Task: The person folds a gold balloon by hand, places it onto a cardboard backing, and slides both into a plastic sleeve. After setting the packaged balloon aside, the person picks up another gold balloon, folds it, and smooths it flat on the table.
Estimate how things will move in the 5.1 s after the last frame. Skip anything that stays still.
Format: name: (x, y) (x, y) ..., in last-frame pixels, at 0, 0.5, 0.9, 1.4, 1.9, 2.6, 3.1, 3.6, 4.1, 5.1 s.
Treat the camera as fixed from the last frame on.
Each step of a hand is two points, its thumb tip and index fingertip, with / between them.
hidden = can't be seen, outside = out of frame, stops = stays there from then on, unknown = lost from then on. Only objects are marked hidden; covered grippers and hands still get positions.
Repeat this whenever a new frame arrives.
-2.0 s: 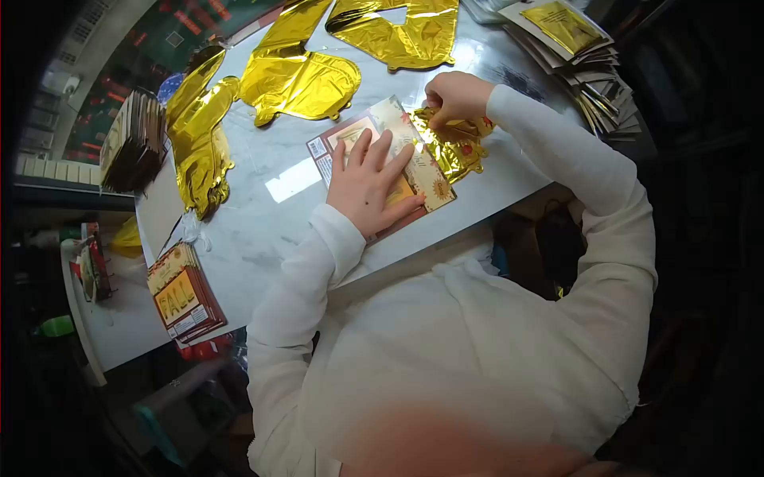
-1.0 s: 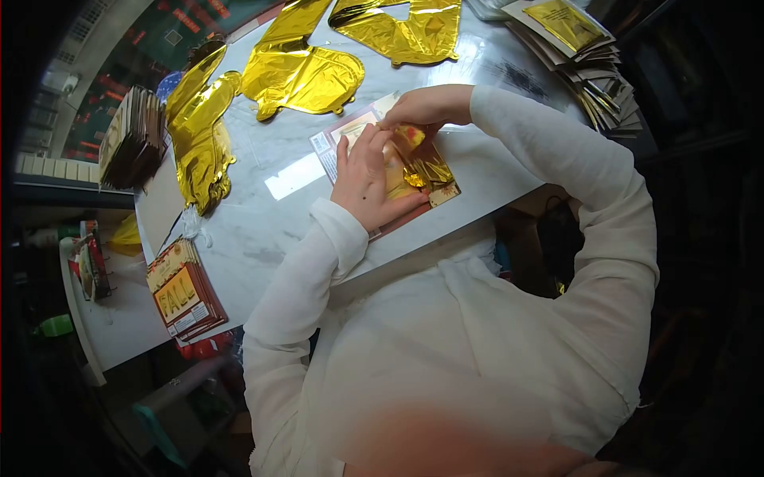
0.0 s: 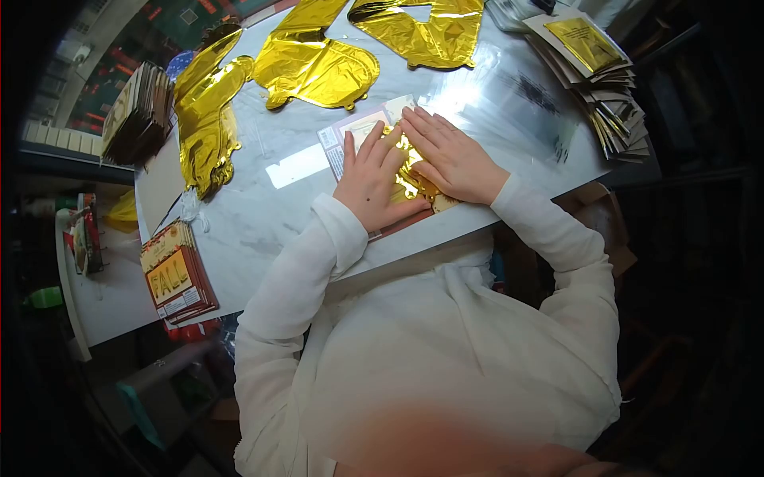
folded gold foil balloon: (409, 167) (399, 165) (395, 164) (391, 171) (420, 160) (458, 139) (460, 137) (452, 141) (425, 143) (418, 166)
FALL printed cardboard backing: (387, 167) (383, 164) (387, 197) (302, 239) (351, 185) (383, 174) stops
left hand: (422, 204)/(406, 152) (414, 248)/(412, 203) (394, 273)/(411, 242) (299, 307)/(314, 290) (347, 255)/(363, 229) (407, 203)/(414, 152) (415, 201)/(420, 158) (418, 200)/(423, 157) (419, 199)/(422, 154) (417, 202)/(409, 145)
right hand: (417, 164)/(404, 121) (415, 166)/(404, 120) (415, 165)/(404, 124) (416, 165)/(403, 123) (443, 175)/(438, 99) (460, 160)/(471, 152) (457, 163)/(470, 158) (453, 164)/(468, 159) (439, 168)/(440, 137) (423, 124)/(414, 108)

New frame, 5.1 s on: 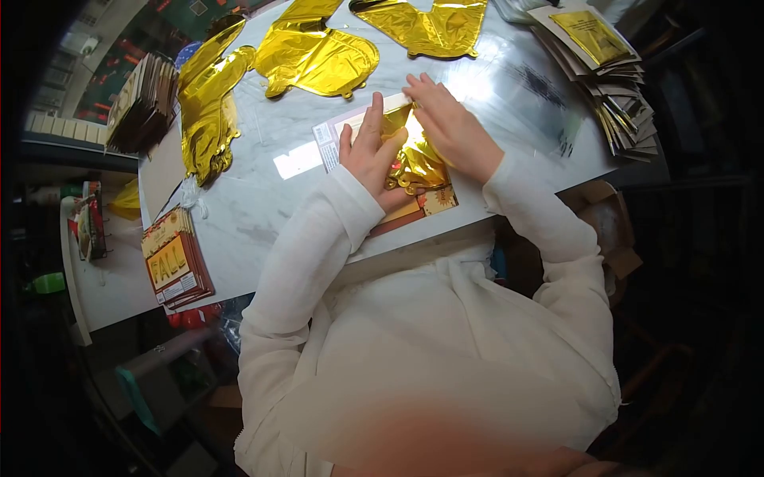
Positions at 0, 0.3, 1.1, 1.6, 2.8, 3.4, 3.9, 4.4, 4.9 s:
folded gold foil balloon: (414, 155) (403, 159) (382, 153) (383, 161) (405, 196) (363, 205) (356, 215) (354, 217) (442, 162)
FALL printed cardboard backing: (386, 167) (385, 167) (380, 209) (297, 223) (293, 227) (293, 227) (293, 227) (293, 227) (303, 229)
left hand: (413, 192)/(406, 134) (423, 191)/(398, 111) (373, 269)/(381, 244) (293, 288)/(293, 265) (414, 239)/(423, 201) (318, 200)/(331, 181) (317, 218)/(320, 195) (309, 221)/(313, 198) (323, 294)/(306, 253)
right hand: (420, 112)/(411, 96) (400, 136)/(397, 97) (395, 141)/(397, 97) (389, 151)/(396, 97) (439, 159)/(423, 158) (394, 176)/(384, 173) (388, 186)/(374, 180) (401, 152)/(382, 144) (474, 129)/(461, 113)

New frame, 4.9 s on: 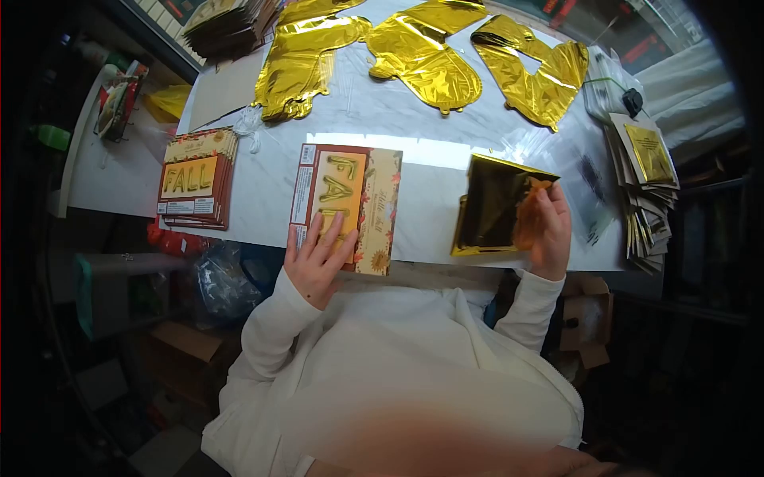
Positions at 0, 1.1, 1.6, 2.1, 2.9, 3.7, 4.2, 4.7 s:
folded gold foil balloon: (504, 206) (446, 229) (465, 215) (491, 200) (429, 201) (422, 207) (413, 200) (418, 220)
FALL printed cardboard backing: (346, 209) (412, 200) (412, 200) (412, 200) (412, 200) (412, 200) (410, 197) (406, 210)
small white ribbon coil: hidden (251, 146) (370, 214) (427, 198) hidden hidden hidden hidden
left hand: (342, 277)/(351, 233) (258, 147)/(251, 139) (352, 206)/(343, 205) (417, 203)/(416, 201) (413, 224)/(408, 173) (427, 225)/(412, 174) (439, 273)/(432, 199) (411, 263)/(419, 206)
right hand: (542, 192)/(536, 174) (479, 198)/(474, 200) (503, 193)/(494, 181) (525, 193)/(515, 180) (452, 175)/(451, 167) (439, 196)/(442, 155) (430, 209)/(438, 165) (561, 191)/(581, 179)

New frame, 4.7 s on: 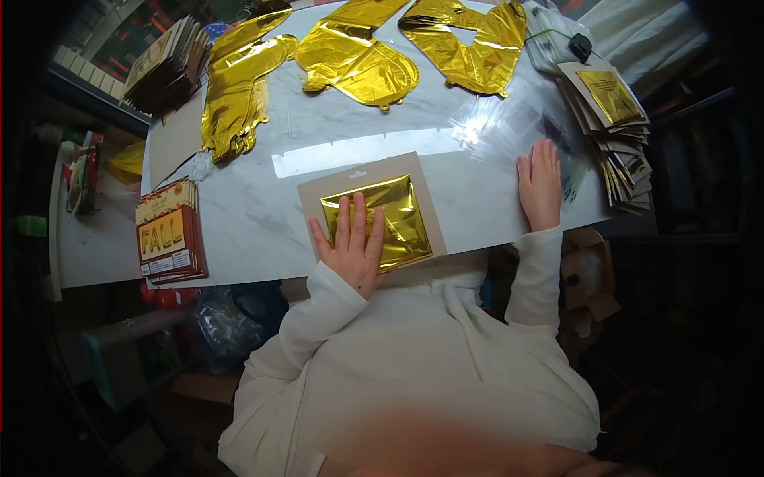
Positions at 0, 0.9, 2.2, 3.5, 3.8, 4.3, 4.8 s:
folded gold foil balloon: (382, 223) (404, 278) (404, 267) (405, 259) (408, 255) (398, 243) (401, 240)
FALL printed cardboard backing: (371, 215) (408, 273) (404, 259) (408, 253) (409, 247) (398, 239) (401, 234)
clear plastic sleeve: (525, 149) (429, 169) (443, 185) (443, 206) (444, 205) (437, 197) (440, 203)
left hand: (387, 266)/(378, 210) (384, 299)/(411, 271) (390, 286)/(412, 257) (389, 280)/(420, 254) (387, 283)/(415, 266) (364, 284)/(384, 277) (374, 275)/(395, 268)
right hand: (523, 156)/(542, 138) (429, 204)/(419, 180) (464, 243)/(458, 234) (443, 251)/(437, 241) (440, 236)/(416, 206) (439, 230)/(417, 186) (428, 243)/(408, 200)

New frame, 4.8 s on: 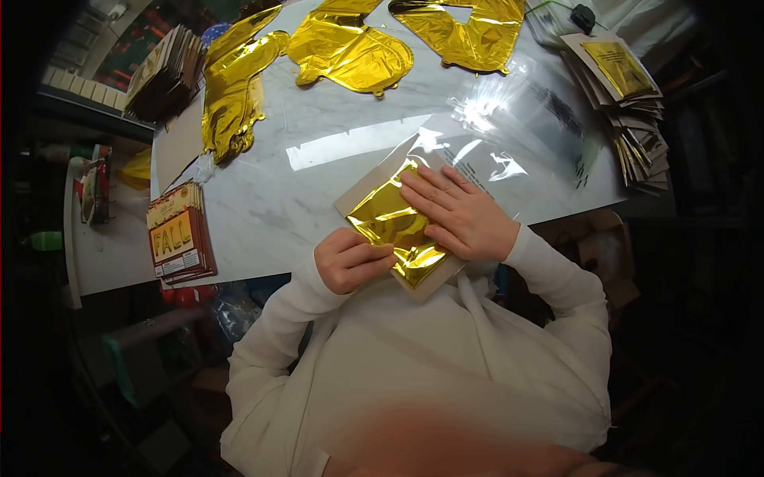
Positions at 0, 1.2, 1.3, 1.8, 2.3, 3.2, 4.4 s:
folded gold foil balloon: (400, 229) (430, 217) (429, 217) (419, 215) (402, 192) (349, 187) (321, 206)
FALL printed cardboard backing: (403, 222) (433, 211) (431, 211) (423, 207) (402, 187) (346, 182) (311, 203)
clear plastic sleeve: (439, 188) (435, 202) (434, 204) (423, 202) (402, 187) (346, 180) (311, 203)
left hand: (375, 266)/(395, 258) (400, 265)/(418, 252) (398, 268)/(414, 256) (396, 266)/(410, 252) (397, 260)/(406, 247) (388, 260)/(397, 238) (339, 251)/(332, 226)
right hand: (428, 232)/(405, 188) (480, 166)/(482, 176) (478, 168)/(480, 182) (438, 151)/(437, 157) (404, 123)/(403, 97) (388, 226)/(394, 219) (297, 128)/(307, 124)

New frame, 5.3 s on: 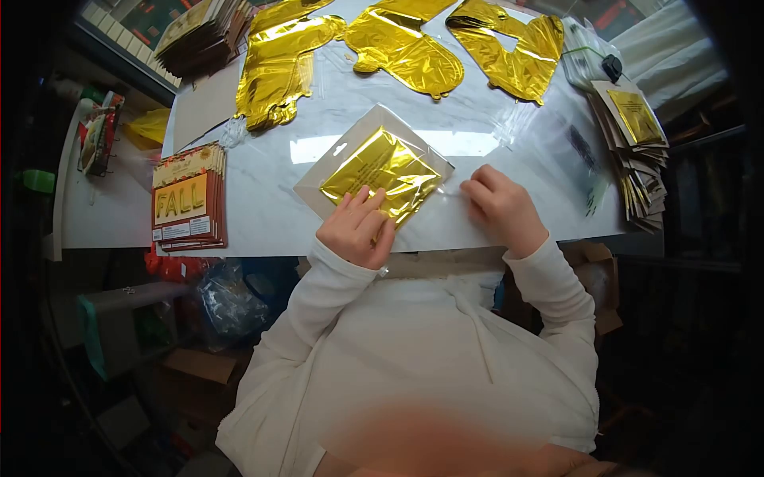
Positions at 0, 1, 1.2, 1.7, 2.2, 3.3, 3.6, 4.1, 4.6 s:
folded gold foil balloon: (380, 179) (383, 182) (384, 183) (385, 185) (386, 186) (399, 218) (400, 218) (402, 210) (622, 102)
FALL printed cardboard backing: (376, 175) (378, 180) (378, 180) (379, 182) (381, 183) (397, 213) (399, 210) (402, 204) (617, 100)
clear plastic sleeve: (376, 175) (378, 180) (378, 180) (379, 182) (381, 183) (398, 210) (399, 208) (402, 202) (617, 100)
left hand: (389, 220)/(382, 219) (395, 231)/(394, 201) (396, 231)/(395, 200) (397, 232)/(394, 202) (392, 234)/(395, 202) (361, 256)/(349, 256) (352, 255)/(351, 250) (355, 256)/(360, 249) (359, 256)/(349, 226)
right hand: (475, 202)/(465, 191) (473, 205)/(475, 200) (472, 195)/(474, 190) (466, 196)/(468, 189) (537, 269)/(540, 264) (455, 246)/(451, 240) (462, 247)/(448, 238) (416, 275)/(398, 251) (652, 136)/(647, 124)

